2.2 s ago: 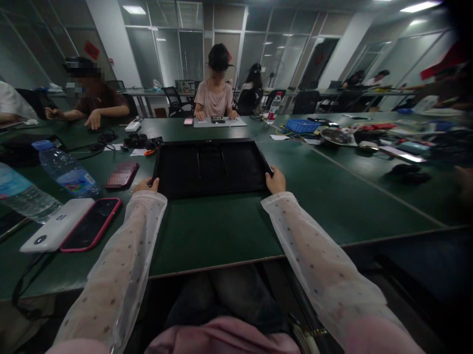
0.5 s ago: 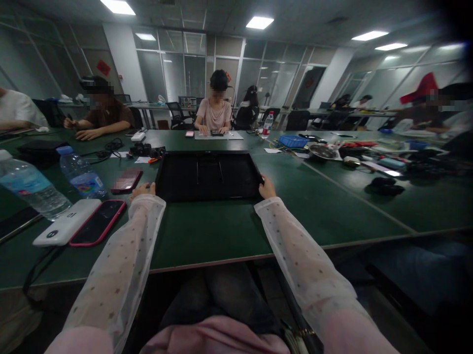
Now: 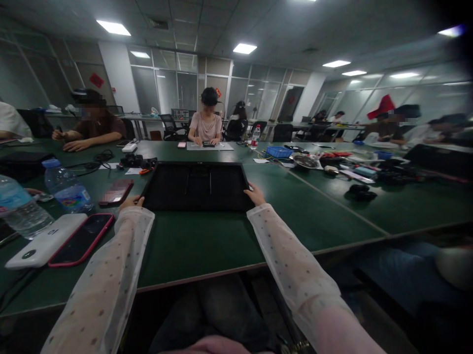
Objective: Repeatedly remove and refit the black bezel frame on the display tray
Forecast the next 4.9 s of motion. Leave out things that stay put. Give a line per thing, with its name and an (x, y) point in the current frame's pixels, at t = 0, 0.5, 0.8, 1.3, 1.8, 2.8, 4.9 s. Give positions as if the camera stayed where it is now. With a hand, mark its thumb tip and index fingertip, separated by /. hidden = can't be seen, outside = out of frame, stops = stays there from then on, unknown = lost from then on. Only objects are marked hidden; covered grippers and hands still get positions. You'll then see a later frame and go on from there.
black rectangular bezel frame: (197, 185) (221, 179) (253, 177) (292, 181) (289, 160) (213, 175) (205, 187)
black plastic display tray: (197, 186) (221, 180) (254, 178) (293, 182) stops
left hand: (143, 198)/(142, 197) (141, 197)/(134, 191) (139, 197)/(133, 191) (138, 197)/(133, 190) (142, 197)/(144, 194) (154, 196)/(141, 186) (169, 205)/(163, 202)
right hand: (243, 189)/(244, 182) (257, 190)/(259, 182) (279, 195)/(290, 190) (293, 198)/(315, 194) (286, 186)/(307, 174) (261, 184)/(266, 176) (300, 198)/(326, 200)

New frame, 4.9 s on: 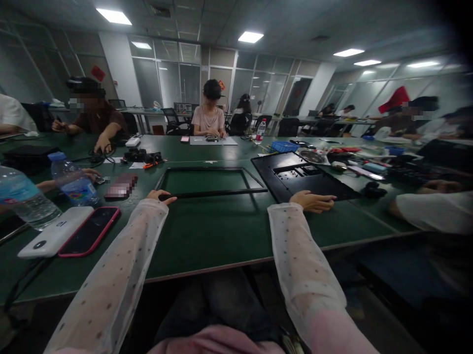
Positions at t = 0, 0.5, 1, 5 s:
black rectangular bezel frame: (210, 181) (205, 157) (200, 144) (207, 182)
black plastic display tray: (299, 177) (296, 178) (236, 176) (207, 182)
left hand: (174, 199)/(168, 196) (166, 187)/(162, 187) (160, 184)/(156, 184) (152, 185)/(144, 178)
right hand: (308, 193)/(335, 196) (300, 196)/(326, 200) (264, 185)/(275, 175) (257, 187)/(260, 181)

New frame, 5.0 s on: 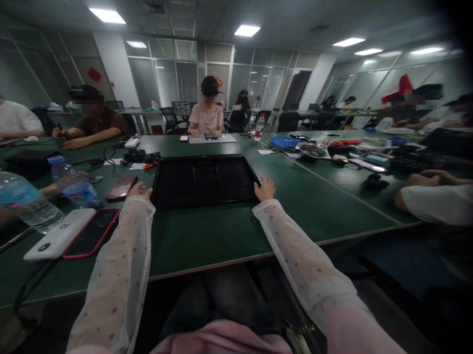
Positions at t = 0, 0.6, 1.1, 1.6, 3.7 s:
black rectangular bezel frame: (205, 181) (205, 181) (205, 181) (204, 182) (312, 161)
black plastic display tray: (205, 181) (205, 181) (205, 182) (204, 183) (309, 175)
left hand: (151, 185)/(144, 178) (192, 190)/(191, 183) (158, 192)/(152, 189) (156, 193)/(152, 192) (151, 190)/(153, 192)
right hand: (257, 183)/(259, 177) (222, 185)/(225, 177) (250, 183)/(255, 174) (255, 185)/(256, 177) (316, 181)/(338, 173)

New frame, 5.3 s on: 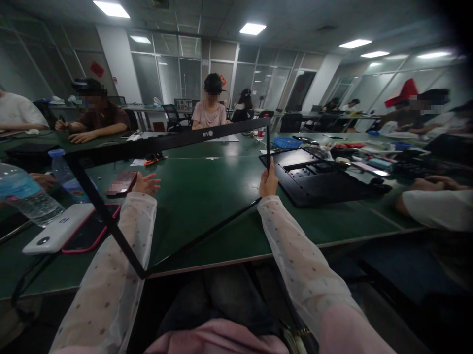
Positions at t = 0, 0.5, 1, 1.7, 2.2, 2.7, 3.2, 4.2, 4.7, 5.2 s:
black rectangular bezel frame: (188, 184) (216, 166) (210, 164) (209, 159) (209, 158) (207, 174) (208, 184) (215, 182) (211, 181) (210, 180)
left hand: (140, 167)/(157, 173) (158, 173)/(162, 177) (156, 181)/(152, 176) (157, 186)/(153, 180) (154, 183)/(146, 173) (158, 189)/(157, 185) (159, 193)/(156, 191) (177, 197)/(175, 189) (176, 197)/(175, 196) (162, 189)/(163, 181)
right hand: (265, 169)/(270, 159) (274, 171)/(277, 163) (266, 172)/(267, 170) (259, 181)/(259, 178) (260, 178)/(262, 173) (259, 182)/(260, 180) (258, 187)/(257, 185) (264, 187)/(264, 184) (258, 186)/(259, 181) (259, 186)/(256, 179)

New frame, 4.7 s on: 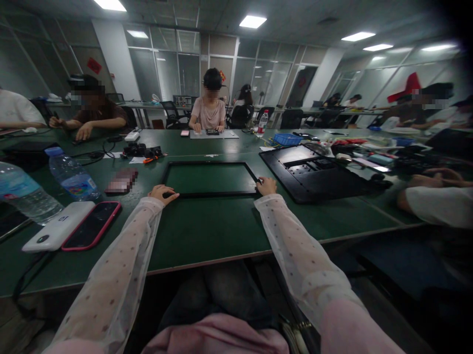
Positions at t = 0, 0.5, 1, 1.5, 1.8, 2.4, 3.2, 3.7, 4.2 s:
left hand: (176, 195)/(174, 194) (161, 186)/(162, 179) (173, 192)/(171, 185) (165, 186)/(167, 180) (176, 197)/(172, 187) (177, 197)/(172, 195) stops

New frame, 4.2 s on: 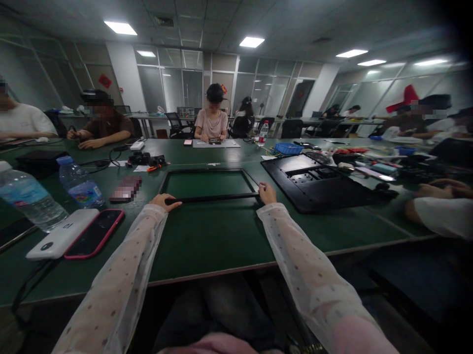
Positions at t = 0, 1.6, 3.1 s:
black rectangular bezel frame: (210, 184) (203, 149) (215, 182)
black plastic display tray: (313, 182) hidden (215, 183)
left hand: (180, 204)/(175, 201) (166, 187)/(163, 189) (181, 204)/(178, 202)

